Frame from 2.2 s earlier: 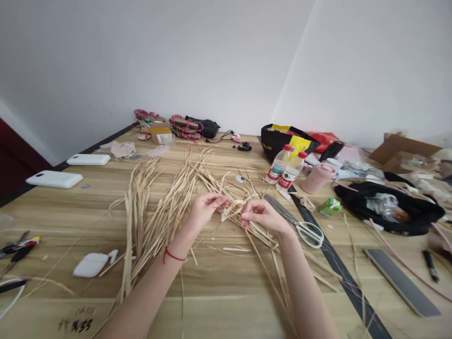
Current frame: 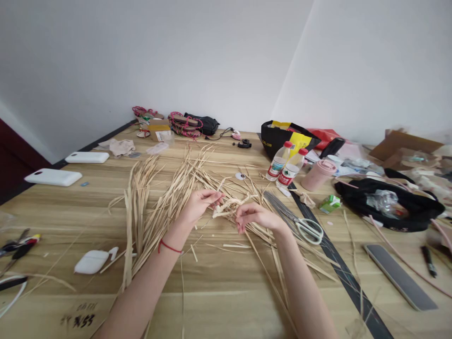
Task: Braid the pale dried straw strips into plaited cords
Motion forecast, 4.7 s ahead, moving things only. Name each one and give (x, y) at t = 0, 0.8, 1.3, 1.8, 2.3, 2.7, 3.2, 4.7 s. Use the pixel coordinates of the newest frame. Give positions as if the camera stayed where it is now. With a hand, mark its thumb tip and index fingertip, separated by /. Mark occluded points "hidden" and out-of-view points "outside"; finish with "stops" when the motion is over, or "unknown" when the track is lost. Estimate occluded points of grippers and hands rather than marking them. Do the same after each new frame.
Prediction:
pale straw braid with loose ends: (225, 207) (227, 208) (222, 200) (220, 200) (219, 200) (219, 199) (218, 198) (219, 205)
left hand: (223, 195)/(224, 198) (226, 196)/(225, 199) (212, 184)/(212, 186) (208, 182)/(209, 184) (207, 182)/(209, 184) (205, 181)/(207, 183) (205, 182)/(207, 184) (219, 193)/(218, 190)
right hand: (239, 225)/(239, 224) (241, 227)/(242, 226) (233, 201)/(236, 220) (233, 196)/(239, 213) (232, 198)/(237, 212) (231, 198)/(237, 213) (231, 199)/(235, 215) (224, 208)/(223, 210)

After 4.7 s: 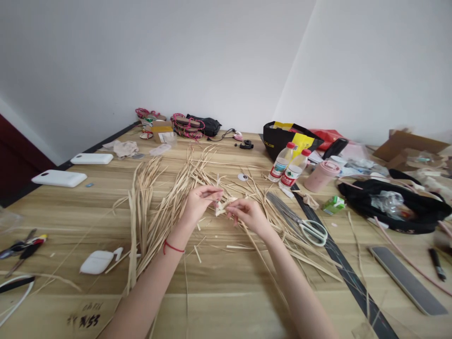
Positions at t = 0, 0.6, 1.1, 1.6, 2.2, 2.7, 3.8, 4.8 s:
right hand: (228, 209)/(227, 211) (233, 206)/(229, 206) (233, 209)/(227, 208) (236, 204)/(229, 197) (232, 203)/(230, 205) (234, 206)/(233, 205) (234, 201)/(230, 211) (239, 197)/(237, 200)

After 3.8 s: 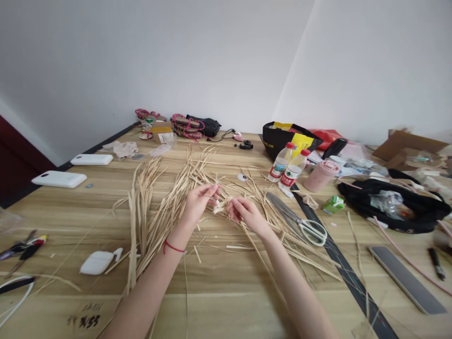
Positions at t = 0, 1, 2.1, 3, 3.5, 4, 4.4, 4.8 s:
right hand: (233, 201)/(229, 211) (239, 197)/(237, 200) (238, 201)/(236, 200) (238, 199)/(238, 203) (245, 191)/(239, 196) (239, 200)/(233, 202) (233, 204)/(235, 209) (239, 195)/(230, 206)

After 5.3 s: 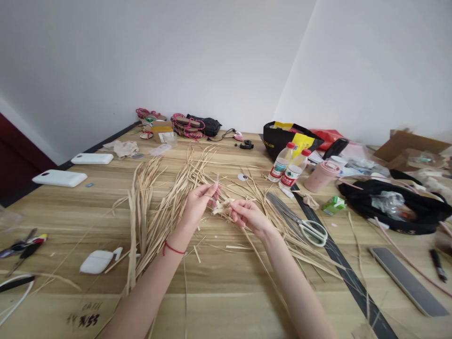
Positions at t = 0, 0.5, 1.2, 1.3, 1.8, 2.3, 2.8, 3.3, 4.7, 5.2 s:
pale straw braid with loose ends: (222, 206) (221, 205) (219, 206) (221, 207) (223, 206) (224, 200) (226, 200) (228, 198) (234, 200) (234, 202)
left hand: (219, 187)/(221, 190) (216, 186)/(218, 189) (216, 187)/(217, 190) (216, 187)/(219, 190) (220, 188)/(222, 190) (209, 182)/(214, 181) (211, 182)/(218, 181) (210, 182)/(217, 180) (217, 187)/(222, 182) (224, 191)/(226, 189)
right hand: (232, 205)/(230, 211) (230, 208)/(231, 212) (230, 201)/(223, 204) (235, 196)/(225, 204) (227, 212)/(229, 222) (243, 235)/(244, 242) (236, 233)/(238, 241) (255, 240)/(254, 246) (238, 219)/(236, 229) (227, 217)/(230, 226)

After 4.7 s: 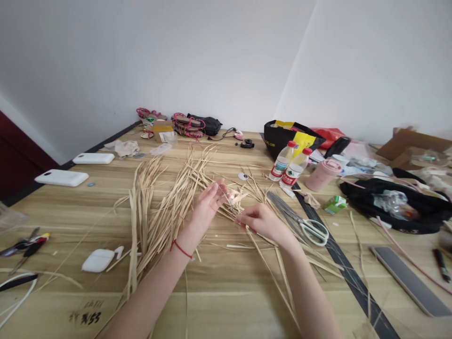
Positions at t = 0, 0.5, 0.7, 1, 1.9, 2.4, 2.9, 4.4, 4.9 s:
left hand: (217, 186)/(223, 181) (224, 190)/(226, 188) (225, 191)/(226, 189) (221, 189)/(223, 190) (217, 189)/(222, 190) (219, 193)/(224, 194) (219, 198)/(223, 201) (215, 187)/(218, 190) (217, 189)/(218, 191)
right hand: (238, 219)/(236, 228) (227, 216)/(230, 225) (225, 218)/(229, 223) (232, 205)/(235, 215) (223, 205)/(214, 214) (216, 215)/(214, 217) (214, 211)/(211, 221) (209, 218)/(211, 233) (213, 213)/(210, 212)

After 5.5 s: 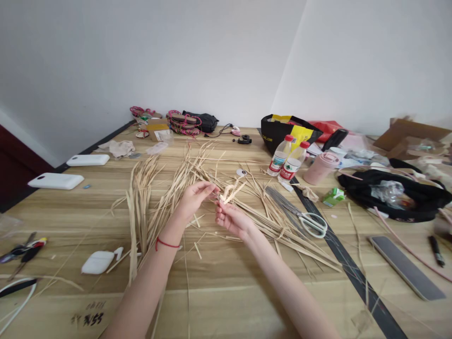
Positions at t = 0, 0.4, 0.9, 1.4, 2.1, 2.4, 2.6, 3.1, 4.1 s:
pale straw braid with loose ends: (228, 193) (233, 187) (237, 181) (237, 181) (236, 181) (237, 181) (236, 181) (233, 181) (229, 181)
left hand: (216, 187)/(218, 189) (217, 197)/(221, 197) (221, 203)/(222, 199) (220, 201)/(222, 199) (222, 200)/(223, 198) (222, 197)/(222, 196) (221, 194)/(221, 193) (222, 197)/(223, 196) (213, 188)/(219, 192)
right hand: (217, 203)/(216, 205) (220, 205)/(217, 205) (226, 206)/(224, 208) (227, 208)/(224, 210) (226, 214)/(226, 215) (227, 220)/(223, 210) (226, 212)/(219, 206) (227, 208)/(223, 210) (230, 205)/(223, 213)

